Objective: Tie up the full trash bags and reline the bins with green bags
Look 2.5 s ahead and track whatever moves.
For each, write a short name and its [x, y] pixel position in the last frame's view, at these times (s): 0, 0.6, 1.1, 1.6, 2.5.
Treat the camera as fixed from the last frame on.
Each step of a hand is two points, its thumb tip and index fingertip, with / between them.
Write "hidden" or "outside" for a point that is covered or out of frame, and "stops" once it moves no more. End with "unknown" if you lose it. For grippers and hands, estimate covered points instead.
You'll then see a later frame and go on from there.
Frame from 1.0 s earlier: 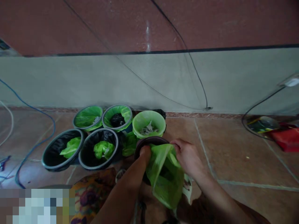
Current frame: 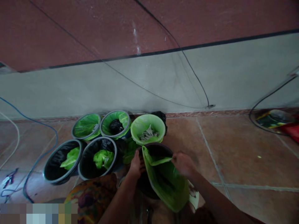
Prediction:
green plastic trash bag: [167, 179] [154, 174] [158, 177] [157, 177] [156, 172]
left hand: [141, 152]/[145, 156] [125, 171]/[121, 160] [150, 156]/[152, 156] [152, 154]/[150, 146] [147, 142]/[148, 144]
right hand: [174, 159]/[173, 162] [173, 152]/[174, 155] [176, 154]/[175, 156] [172, 151]/[171, 150] [172, 147]/[170, 148]

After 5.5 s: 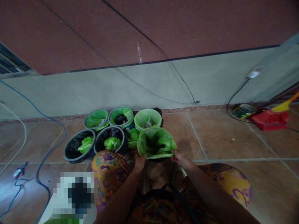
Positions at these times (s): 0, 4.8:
left hand: [146, 155]/[145, 155] [157, 127]/[156, 126]
right hand: [171, 151]/[173, 152] [173, 144]/[169, 145]

